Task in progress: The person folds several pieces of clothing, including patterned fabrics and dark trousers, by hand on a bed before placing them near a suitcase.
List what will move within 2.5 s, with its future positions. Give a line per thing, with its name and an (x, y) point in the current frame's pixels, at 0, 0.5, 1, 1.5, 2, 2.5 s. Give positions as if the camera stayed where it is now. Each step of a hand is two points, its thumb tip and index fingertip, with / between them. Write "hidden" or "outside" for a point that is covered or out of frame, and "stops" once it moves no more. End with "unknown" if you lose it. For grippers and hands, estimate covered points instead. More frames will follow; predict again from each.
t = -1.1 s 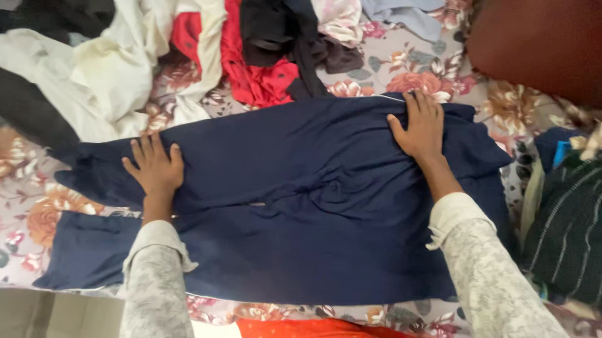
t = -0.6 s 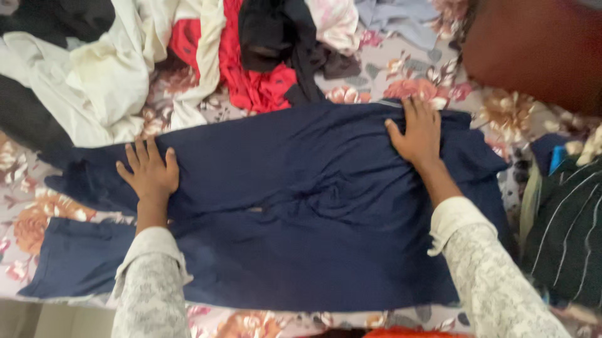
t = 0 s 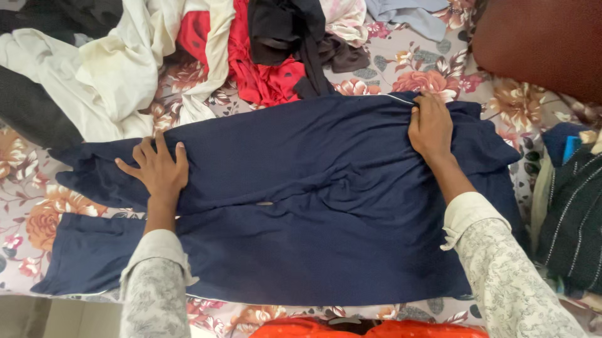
navy trousers with white piping: (293, 202) (289, 209) (294, 207) (298, 229) (299, 242) (302, 243)
left hand: (181, 147)/(158, 131) (163, 163)/(149, 149) (127, 178)/(123, 171) (101, 216)/(105, 211) (74, 239)/(66, 226) (50, 234)/(54, 219)
right hand: (414, 109)/(416, 101) (421, 119)/(419, 104) (474, 102)/(477, 96) (509, 149)/(510, 137) (534, 220)/(524, 191) (538, 247)/(526, 213)

